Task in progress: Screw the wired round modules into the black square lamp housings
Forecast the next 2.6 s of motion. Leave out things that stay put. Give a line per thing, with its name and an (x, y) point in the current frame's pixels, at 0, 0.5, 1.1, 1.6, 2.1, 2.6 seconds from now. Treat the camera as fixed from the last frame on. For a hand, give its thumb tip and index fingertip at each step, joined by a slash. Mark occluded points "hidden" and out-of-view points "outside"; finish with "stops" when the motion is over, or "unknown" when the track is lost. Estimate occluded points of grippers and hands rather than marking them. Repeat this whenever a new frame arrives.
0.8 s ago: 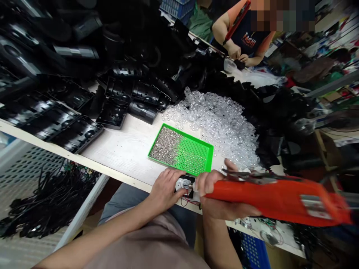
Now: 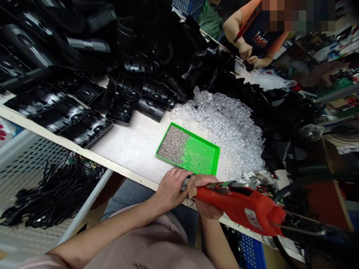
orange electric screwdriver: (238, 204) (244, 191) (277, 120) stops
wired round white module: (186, 185) (187, 185) (189, 185) (191, 187) (221, 190) (218, 203)
black square lamp housing: (186, 185) (188, 186) (185, 187) (186, 187) (194, 190) (195, 187)
left hand: (188, 186)/(193, 175) (190, 187)/(193, 175) (186, 196)/(189, 174) (187, 196)/(191, 175) (198, 198)/(200, 177) (218, 208)/(219, 192)
right hand: (219, 209)/(199, 188) (239, 207)/(214, 171) (192, 187)/(193, 179) (194, 186)/(193, 180) (228, 190)/(220, 184) (235, 207)/(225, 198)

